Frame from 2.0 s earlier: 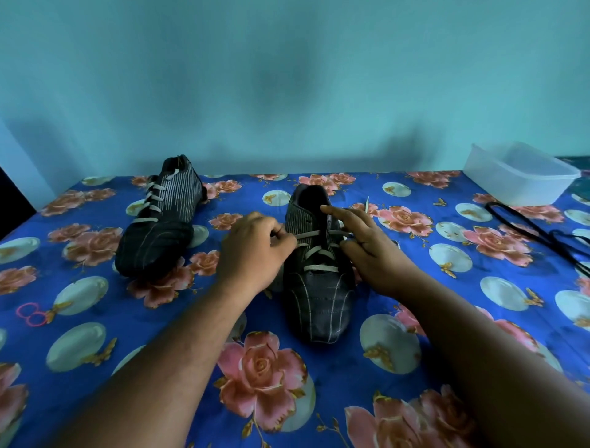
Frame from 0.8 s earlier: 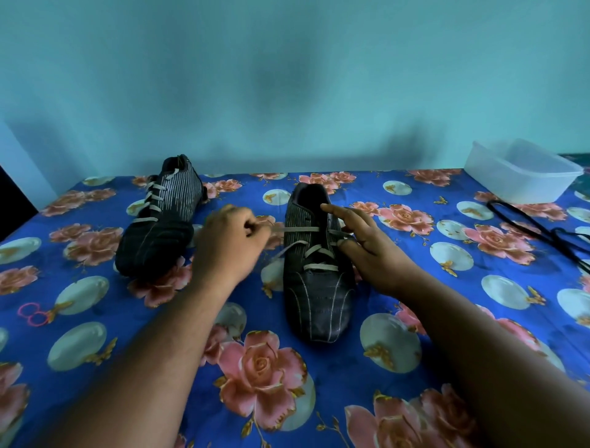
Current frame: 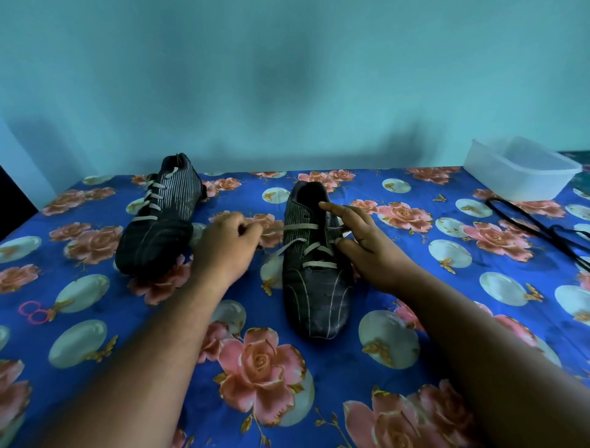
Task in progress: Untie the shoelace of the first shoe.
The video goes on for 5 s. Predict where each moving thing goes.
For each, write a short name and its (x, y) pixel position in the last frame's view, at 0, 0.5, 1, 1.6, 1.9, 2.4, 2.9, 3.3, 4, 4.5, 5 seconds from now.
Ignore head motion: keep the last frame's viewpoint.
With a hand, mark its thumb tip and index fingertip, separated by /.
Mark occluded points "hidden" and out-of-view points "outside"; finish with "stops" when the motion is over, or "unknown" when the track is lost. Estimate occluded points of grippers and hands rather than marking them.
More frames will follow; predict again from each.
grey-white shoelace: (301, 235) (297, 236) (317, 244) (317, 244) (316, 242) (316, 241) (317, 239) (318, 238) (327, 232) (321, 238) (323, 238)
left hand: (260, 220)/(252, 232) (274, 218)/(270, 236) (309, 239)/(292, 209) (315, 237)/(288, 204) (316, 247)/(289, 203) stops
right hand: (339, 240)/(322, 203) (335, 242)/(323, 204) (332, 245)/(337, 205) (327, 234)/(331, 220) (321, 242)/(324, 246) (325, 238)/(324, 244) (329, 228)/(333, 241) (332, 228)/(335, 238) (351, 207)/(351, 217) (331, 229)/(335, 234) (325, 238)/(334, 240)

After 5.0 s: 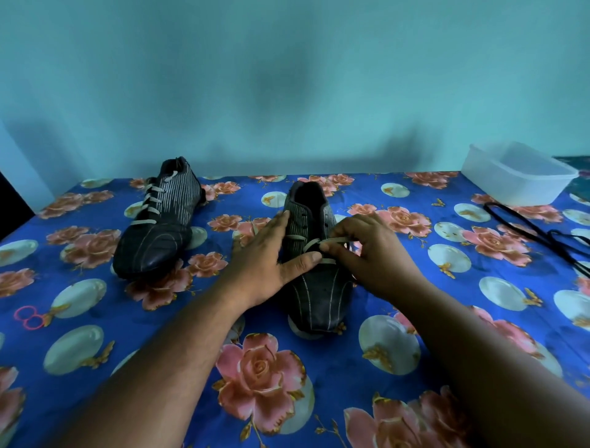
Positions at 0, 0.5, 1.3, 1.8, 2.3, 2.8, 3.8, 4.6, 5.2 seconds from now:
grey-white shoelace: (323, 243) (336, 241) (357, 261) (319, 255) stops
left hand: (316, 253)/(287, 208) (318, 253)/(287, 207) (320, 243)/(294, 213) (316, 238)/(306, 245) (310, 232)/(304, 239) (298, 229)/(295, 236) (306, 230)/(298, 231) (296, 235)/(288, 244) (303, 237)/(293, 246)
right hand: (325, 242)/(334, 244) (374, 219)/(379, 212) (396, 212)/(400, 202) (329, 242)/(319, 205) (325, 242)/(319, 209) (325, 246)/(320, 209) (331, 267)/(331, 215) stops

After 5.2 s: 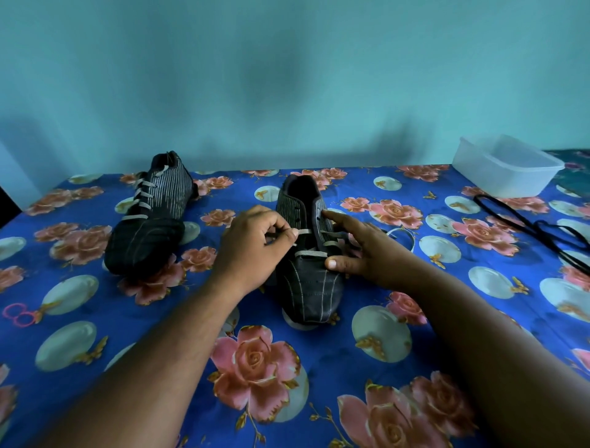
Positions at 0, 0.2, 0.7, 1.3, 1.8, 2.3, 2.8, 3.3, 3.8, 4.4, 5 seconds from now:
grey-white shoelace: (309, 245) (297, 240) (308, 246) (312, 248) (297, 239) (291, 245) (311, 252) (303, 251) (311, 243) (299, 245) (305, 245)
left hand: (296, 230)/(286, 239) (261, 234)/(248, 244) (294, 231)/(282, 238) (304, 230)/(295, 231) (273, 221)/(263, 219) (260, 217)/(249, 236) (293, 242)/(293, 210) (300, 240)/(288, 206) (307, 250)/(289, 205) stops
right hand: (325, 260)/(323, 211) (325, 259)/(323, 211) (324, 259)/(323, 211) (325, 260)/(324, 212) (323, 259)/(322, 211) (322, 260)/(322, 212) (324, 241)/(326, 233) (308, 242)/(305, 245) (320, 233)/(316, 243) (296, 243)/(324, 255) (306, 244)/(333, 253)

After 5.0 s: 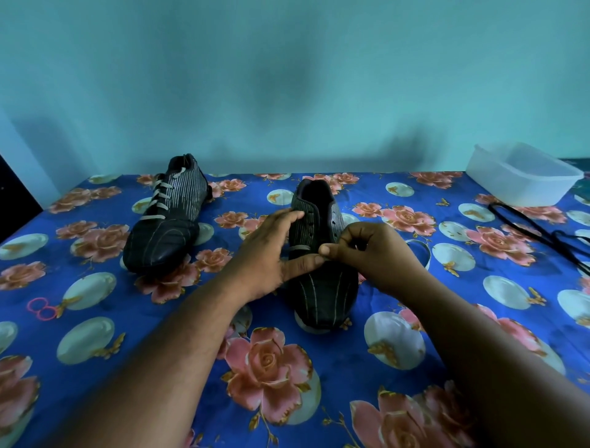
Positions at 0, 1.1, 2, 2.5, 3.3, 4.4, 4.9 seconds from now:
grey-white shoelace: (319, 249) (328, 246) (345, 244) (331, 251) (335, 257) (326, 249) (323, 242)
left hand: (322, 257)/(303, 210) (323, 255)/(302, 211) (323, 255)/(302, 211) (323, 257)/(302, 210) (323, 256)/(301, 210) (320, 241)/(318, 253) (310, 227)/(307, 241)
right hand: (320, 248)/(346, 258) (335, 235)/(352, 252) (392, 197)/(391, 205) (333, 239)/(336, 239) (335, 276)/(346, 262) (334, 267)/(333, 235) (332, 268)/(335, 225)

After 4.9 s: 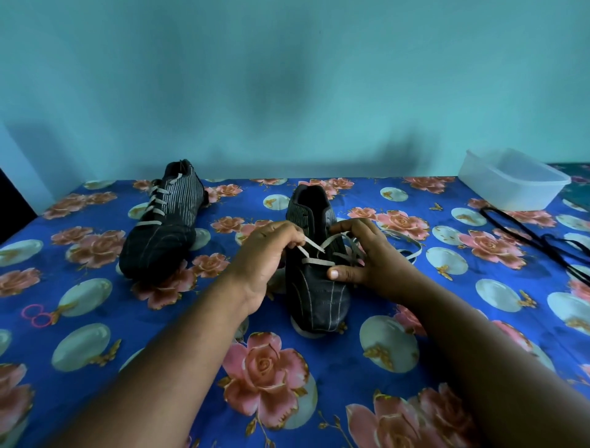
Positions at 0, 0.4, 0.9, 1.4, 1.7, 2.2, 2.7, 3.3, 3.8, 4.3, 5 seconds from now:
grey-white shoelace: (319, 248) (319, 248) (327, 250) (330, 248) (325, 251) (314, 249) (308, 244) (314, 246) (321, 251) (308, 253) (313, 259)
left hand: (306, 233)/(303, 246) (299, 230)/(299, 245) (319, 238)/(314, 247) (324, 233)/(306, 225) (314, 246)/(305, 253) (269, 226)/(260, 228) (243, 199)/(243, 206) (275, 202)/(273, 212) (313, 242)/(301, 241) (263, 227)/(258, 225) (324, 279)/(304, 214)
right hand: (328, 272)/(330, 230) (327, 272)/(330, 231) (330, 272)/(330, 231) (329, 273)/(331, 233) (327, 274)/(330, 233) (328, 273)/(330, 231) (326, 273)/(331, 232) (328, 273)/(330, 233) (328, 274)/(330, 234) (330, 270)/(332, 232) (319, 259)/(321, 260)

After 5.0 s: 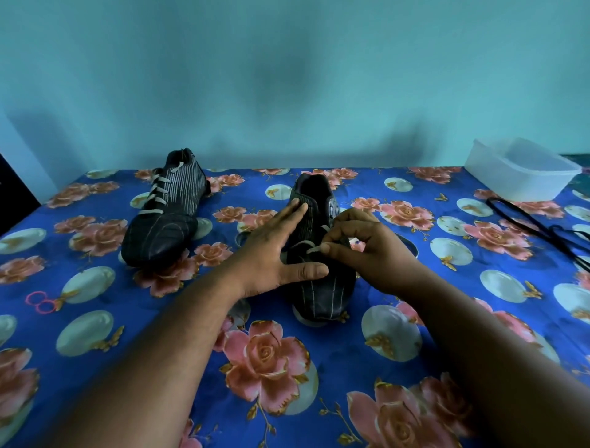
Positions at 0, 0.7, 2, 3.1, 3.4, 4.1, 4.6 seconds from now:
grey-white shoelace: (315, 248) (308, 250) (321, 241) (331, 235) (352, 239) (348, 244) (344, 241)
left hand: (326, 268)/(307, 203) (327, 272)/(305, 202) (328, 270)/(304, 203) (328, 267)/(305, 204) (328, 268)/(305, 196) (330, 268)/(328, 220) (330, 270)/(328, 220)
right hand: (321, 248)/(323, 249) (313, 250)/(314, 243) (333, 226)/(333, 207) (349, 213)/(349, 212) (381, 200)/(384, 201) (355, 247)/(362, 247) (348, 232)/(364, 223)

